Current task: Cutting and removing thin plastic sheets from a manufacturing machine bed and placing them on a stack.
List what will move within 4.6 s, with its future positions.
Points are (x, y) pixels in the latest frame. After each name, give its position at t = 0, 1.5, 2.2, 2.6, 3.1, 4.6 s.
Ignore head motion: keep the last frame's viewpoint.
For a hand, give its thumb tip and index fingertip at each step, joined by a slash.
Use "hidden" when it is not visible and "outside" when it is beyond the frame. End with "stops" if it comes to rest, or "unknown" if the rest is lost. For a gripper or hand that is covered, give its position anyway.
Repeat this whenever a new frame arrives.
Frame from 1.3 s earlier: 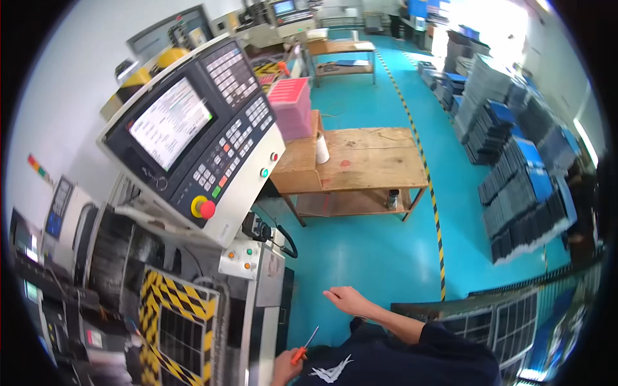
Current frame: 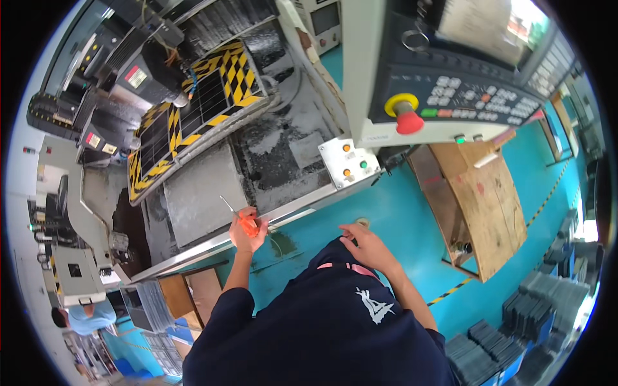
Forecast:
orange air blow gun: (249, 226) (280, 234) (280, 234) hidden hidden hidden
left hand: (267, 221)/(254, 213) (383, 268)/(382, 263) (399, 237)/(400, 237) (438, 239)/(434, 241) (467, 274)/(463, 275) unknown
right hand: (345, 242)/(343, 229) (467, 290)/(463, 297) (460, 308)/(459, 306) (465, 329)/(461, 328) (500, 323)/(497, 322) (578, 235)/(575, 235)

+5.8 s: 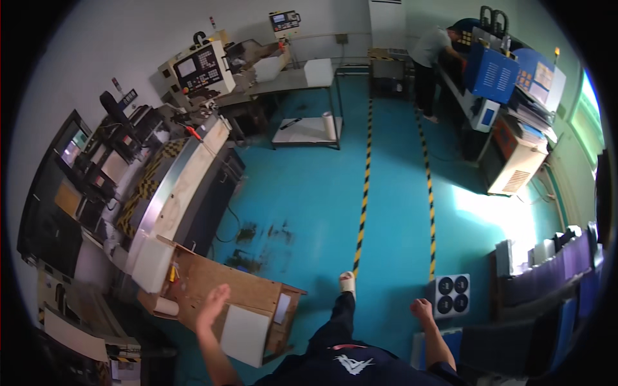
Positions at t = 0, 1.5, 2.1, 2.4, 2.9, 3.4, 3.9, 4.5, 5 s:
orange air blow gun: (282, 43) (282, 43) (282, 43) (282, 43) (282, 43) (277, 44) (264, 40) (263, 46) (262, 46)
left hand: (223, 289)/(227, 287) (343, 95)/(342, 100) (347, 66)/(347, 69) (338, 61)/(341, 64) (308, 53)/(310, 56) (290, 52)/(291, 54) (269, 55)/(268, 58) (255, 66)/(253, 68) (254, 71)/(250, 71)
right hand: (414, 299)/(413, 301) (399, 121)/(398, 123) (390, 92)/(391, 94) (365, 68)/(365, 71) (312, 52)/(315, 55) (278, 50)/(278, 52) (265, 46)/(266, 48) (270, 52)/(272, 52) (268, 51)/(269, 52)

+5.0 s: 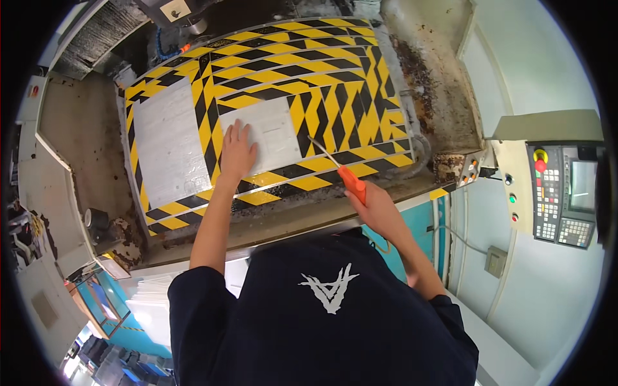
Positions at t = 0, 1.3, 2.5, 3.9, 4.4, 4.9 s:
orange air blow gun: (351, 181) (346, 203) (348, 175) (337, 186) (311, 143) (267, 191)
cut translucent plastic sheet: (263, 135) (263, 135) (262, 138) (228, 146) (117, 285) (205, 362)
left hand: (255, 145)/(248, 127) (273, 129)/(252, 109) (292, 145)/(288, 102) (228, 104)/(221, 99) (133, 322)/(130, 312) (224, 381)/(225, 379)
right hand: (351, 196)/(358, 193) (351, 211)/(363, 210) (350, 183)/(357, 182) (339, 199)/(351, 196) (297, 180)/(304, 185) (255, 236)/(268, 235)

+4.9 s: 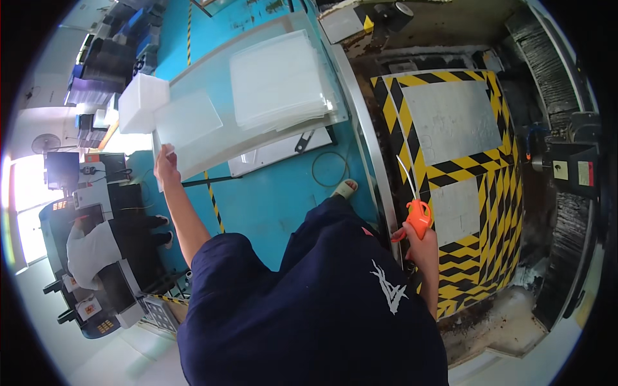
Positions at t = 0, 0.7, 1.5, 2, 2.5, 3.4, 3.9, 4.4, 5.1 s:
orange air blow gun: (418, 217) (435, 245) (413, 284) (411, 281) (417, 272) (425, 268) (427, 269) (425, 273) (430, 284)
cut translucent plastic sheet: (188, 122) (224, 125) hidden hidden hidden hidden hidden hidden hidden
left hand: (160, 145)/(163, 145) (276, 69)/(290, 68) (467, 207)/(459, 209) (449, 206)/(449, 200) (441, 205)/(443, 199) (420, 210)/(426, 203) (419, 203)/(421, 196) (429, 214)/(431, 208) (422, 218)/(423, 205)
right hand: (408, 224)/(402, 233) (431, 256)/(420, 257) (407, 290)/(399, 297) (407, 285)/(397, 291) (411, 276)/(404, 286) (422, 272)/(410, 286) (426, 273)/(412, 286) (423, 275)/(410, 287) (427, 284)/(414, 296)

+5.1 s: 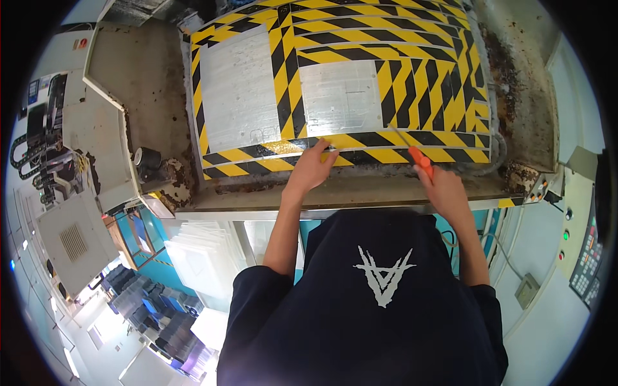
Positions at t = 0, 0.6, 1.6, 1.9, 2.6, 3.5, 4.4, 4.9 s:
orange air blow gun: (420, 160) (363, 138) (366, 106) (377, 118) (356, 132) (423, 148) (390, 127) (418, 130)
left hand: (336, 154)/(327, 143) (325, 155)/(312, 139) (333, 150)/(318, 126) (333, 150)/(318, 126) (306, 143)/(306, 127) (307, 151)/(305, 131) (336, 156)/(321, 131) (343, 162)/(321, 132)
right hand: (413, 170)/(429, 184) (359, 158)/(381, 163) (363, 118)/(375, 128) (379, 124)/(393, 142) (354, 137)/(375, 153) (411, 166)/(424, 180) (390, 132)/(409, 146) (409, 145)/(425, 160)

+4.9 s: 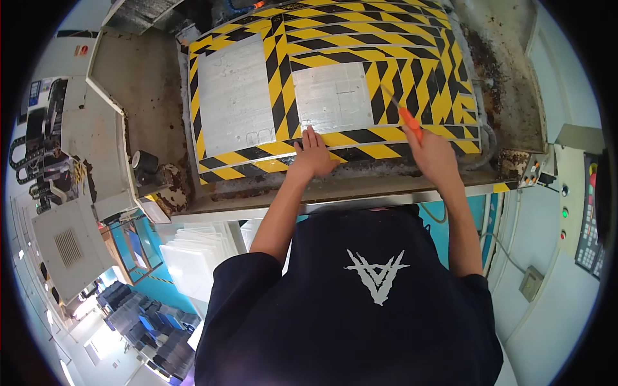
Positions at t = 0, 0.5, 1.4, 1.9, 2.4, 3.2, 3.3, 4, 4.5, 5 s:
orange air blow gun: (408, 121) (404, 153) (337, 124) (406, 104) (410, 94) (391, 111) (385, 116) (429, 157) (467, 193) (465, 196)
uncut translucent plastic sheet: hidden hidden (196, 265) (200, 253) (200, 242) (156, 304) (164, 304) (217, 170) (250, 170) (352, 122)
left hand: (339, 161)/(316, 133) (319, 143)/(308, 132) (179, 232)/(175, 231) (164, 257)/(166, 264) (158, 255)/(151, 255) (113, 293)/(116, 293) (103, 265)/(111, 269) (196, 111)/(200, 141) (264, 103)/(263, 122) (280, 94)/(304, 101)
right hand: (401, 135)/(418, 150) (401, 157)/(422, 172) (340, 131)/(365, 147) (400, 115)/(414, 143) (397, 95)/(411, 129) (388, 113)/(405, 150) (384, 123)/(400, 153) (424, 162)/(431, 176) (464, 193)/(500, 188) (398, 130)/(396, 130)

